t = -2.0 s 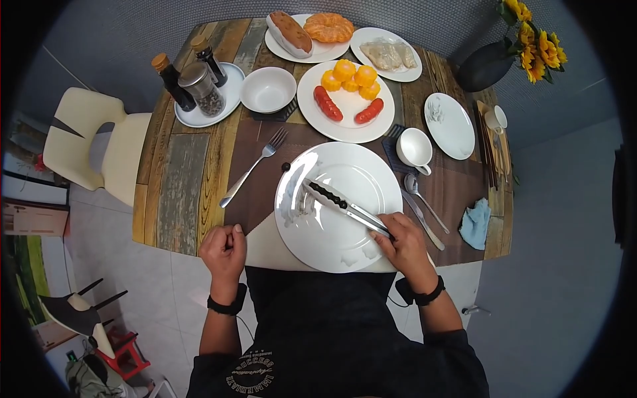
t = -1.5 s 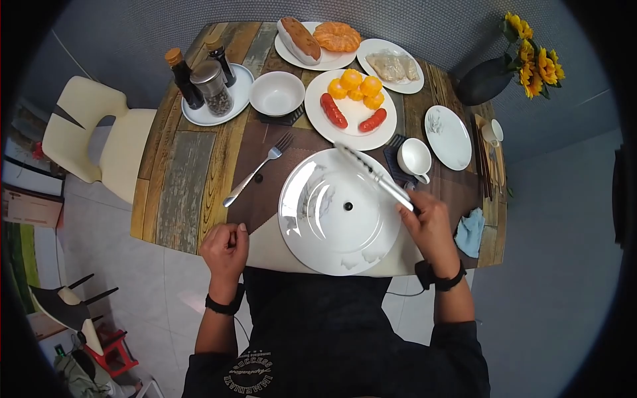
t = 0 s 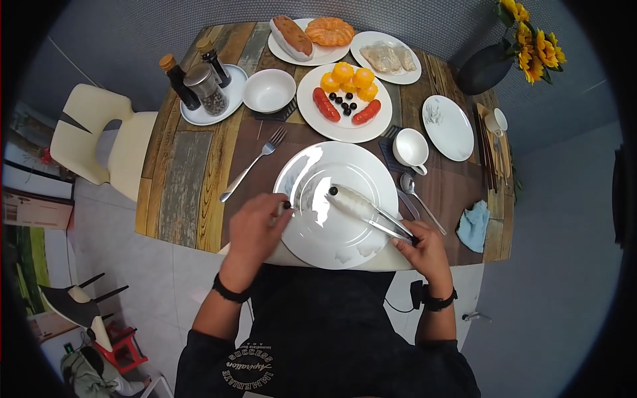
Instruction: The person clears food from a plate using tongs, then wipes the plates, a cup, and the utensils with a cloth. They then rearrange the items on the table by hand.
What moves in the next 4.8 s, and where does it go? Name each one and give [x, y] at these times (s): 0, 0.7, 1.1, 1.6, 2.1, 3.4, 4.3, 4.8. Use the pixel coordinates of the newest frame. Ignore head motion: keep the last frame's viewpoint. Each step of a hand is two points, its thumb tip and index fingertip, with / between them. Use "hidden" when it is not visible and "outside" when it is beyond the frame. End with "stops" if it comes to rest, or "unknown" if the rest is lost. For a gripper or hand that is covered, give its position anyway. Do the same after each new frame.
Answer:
metal serving tongs: [372, 215] [347, 234] [346, 233] [349, 208] [388, 220] [372, 118] [345, 207] [374, 154]
single blueberry: [287, 205] [299, 199] [299, 199] [299, 199] [299, 199] [312, 99] hidden hidden
single blueberry: [333, 191] [333, 191] [333, 191] [333, 191] [333, 191] [333, 191] [300, 185] hidden
left hand: [287, 210]/[282, 199] [249, 219]/[243, 217] [250, 219]/[246, 222] stops
right hand: [394, 241]/[399, 223] [372, 260]/[375, 240] [368, 257]/[372, 239] [368, 242]/[378, 219] [392, 250]/[408, 231] [389, 146]/[401, 138] [370, 230]/[372, 215] [393, 185]/[399, 173]

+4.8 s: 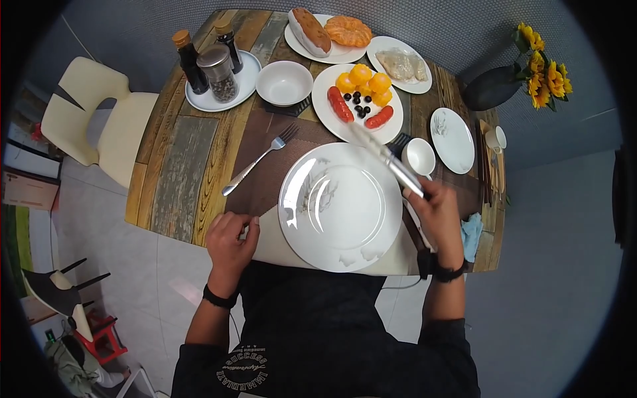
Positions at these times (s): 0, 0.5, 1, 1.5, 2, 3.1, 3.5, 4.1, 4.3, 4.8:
metal serving tongs: [388, 160] [405, 116] [391, 222] [388, 230] [382, 232] [468, 144] [445, 85] [457, 85] [474, 131] [474, 139]
small wrapped snack: [418, 68] [418, 68] [418, 68] [418, 68] [418, 68] [418, 68] [418, 68] [442, 62] [460, 104] [458, 137]
left hand: [254, 219]/[249, 224] [252, 218]/[247, 224] [256, 218]/[252, 224] [254, 217]/[256, 210] [254, 216]/[255, 212] [252, 222]/[248, 228] stops
right hand: [405, 193]/[410, 182] [417, 150]/[423, 141] [390, 254]/[411, 229] [385, 260]/[410, 231] [382, 264]/[407, 232] [472, 179]/[478, 164] [451, 103]/[457, 107] [464, 108]/[467, 112] [481, 153]/[479, 157] [479, 162]/[483, 161]

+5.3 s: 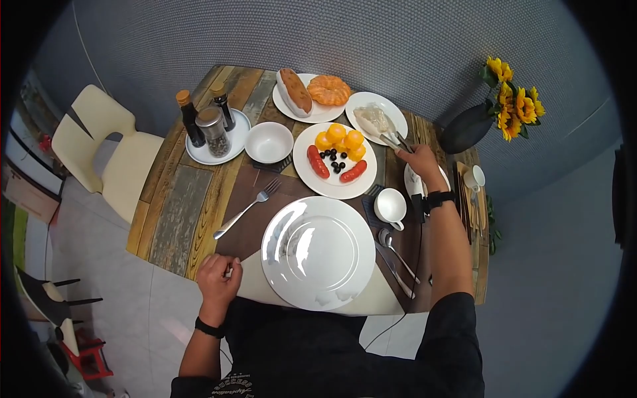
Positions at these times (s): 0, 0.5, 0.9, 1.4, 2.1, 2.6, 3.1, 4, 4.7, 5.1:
metal serving tongs: [389, 133] [389, 136] [440, 160] [457, 210] [391, 258] [347, 263] [343, 251] stops
pair of wrapped snacks: [370, 120] [371, 118] [424, 130] [448, 187] stops
plain white plate: [376, 118] [376, 118] [376, 118] [376, 118] [376, 118] [376, 118] [376, 118] [393, 116] [370, 313] [366, 309]
left hand: [236, 260]/[232, 265] [235, 260]/[232, 266] [236, 260]/[233, 265] [237, 260]/[234, 265] [237, 260]/[234, 265] [237, 261]/[234, 265] [235, 260]/[232, 265] [237, 261]/[233, 263] [295, 309]/[324, 300] [320, 298]/[343, 293]
right hand: [397, 152]/[407, 155] [397, 154]/[405, 154] [445, 186]/[447, 184] [461, 229]/[463, 231] [398, 283]/[413, 259] [356, 290]/[373, 259] [410, 149]/[406, 150] [417, 135]/[414, 131] [417, 312]/[411, 304] [441, 299]/[450, 288]

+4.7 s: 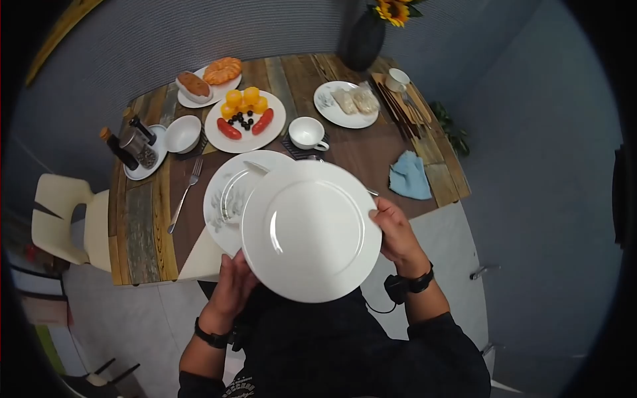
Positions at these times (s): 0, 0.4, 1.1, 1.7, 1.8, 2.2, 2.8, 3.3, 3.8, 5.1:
plain white plate: [312, 231] [319, 234] [316, 198] [333, 218] [334, 221] [312, 225] [302, 227] [295, 223] [291, 100] [275, 72]
light blue cloth: [409, 176] [409, 176] [294, 228] [334, 235] [320, 254] [349, 232] [374, 219] [401, 182] stops
left hand: [224, 249]/[261, 236] [258, 236]/[285, 226] [266, 214]/[292, 198] [283, 223]/[309, 218] [292, 231]/[313, 227] [272, 236]/[294, 226] [257, 243]/[276, 231] [228, 233]/[255, 217] [176, 240]/[183, 238] [176, 241]/[186, 248]
right hand: [370, 213]/[359, 207] [403, 196]/[407, 180] [310, 252]/[296, 234] [357, 257]/[342, 244] [336, 269]/[316, 262] [361, 250]/[346, 232] [394, 228]/[382, 209] [357, 207]/[346, 197] [347, 93]/[335, 96] [302, 72]/[302, 77]

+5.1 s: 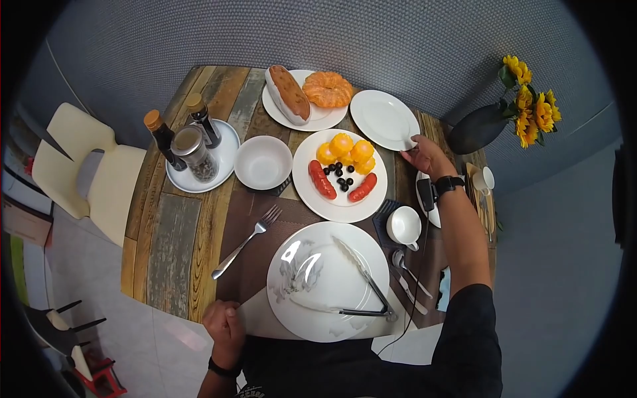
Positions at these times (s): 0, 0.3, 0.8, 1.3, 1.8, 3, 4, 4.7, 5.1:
metal serving tongs: [353, 293] [353, 293] [353, 293] [353, 293] [350, 293] [452, 203] [481, 201] [461, 220] [466, 208]
small wrapped snack: [440, 192] [440, 192] [440, 192] [440, 192] [440, 192] [431, 168] [369, 118] stops
pair of wrapped snacks: [456, 196] [456, 196] [456, 196] [456, 196] [456, 196] [456, 196] [456, 196] [455, 195] [455, 178]
left hand: [230, 306]/[236, 309] [231, 306]/[236, 309] [235, 304]/[237, 308] [239, 303]/[238, 305] [247, 304]/[242, 310] stops
right hand: [412, 136]/[406, 139] [413, 135]/[405, 139] [481, 232]/[475, 222] [414, 315]/[422, 299] [375, 327]/[394, 295] [458, 230]/[467, 223] [481, 229]/[485, 226] [466, 245]/[477, 241] [469, 234]/[481, 229]

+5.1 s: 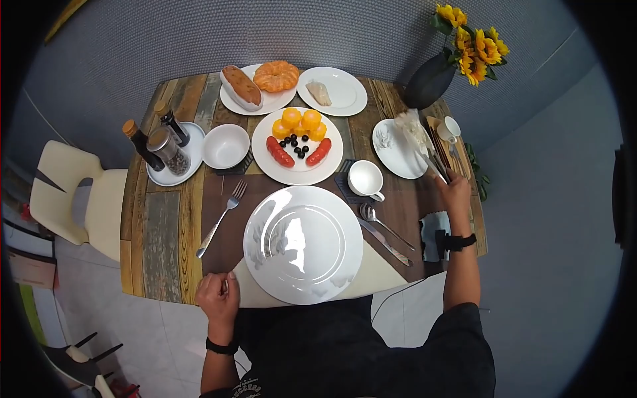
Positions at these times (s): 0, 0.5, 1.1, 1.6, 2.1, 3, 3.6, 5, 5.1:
metal serving tongs: [430, 155] [362, 102] [359, 89] [272, 103] [266, 97] [435, 131] [421, 186] [288, 82] [288, 80]
pair of wrapped snacks: [412, 129] [342, 87] [340, 89] [340, 89] [340, 89] [340, 89] [340, 89] hidden hidden
long bread roll: [241, 88] [241, 88] [241, 88] [241, 88] [239, 85] [396, 85] [400, 140] hidden hidden
right hand: [437, 178]/[449, 172] [369, 115]/[382, 119] [373, 106]/[387, 104] [288, 114]/[308, 111] [276, 109]/[295, 107] [444, 150]/[443, 158] [426, 204]/[436, 201] [300, 94]/[318, 91] [299, 94]/[317, 90]

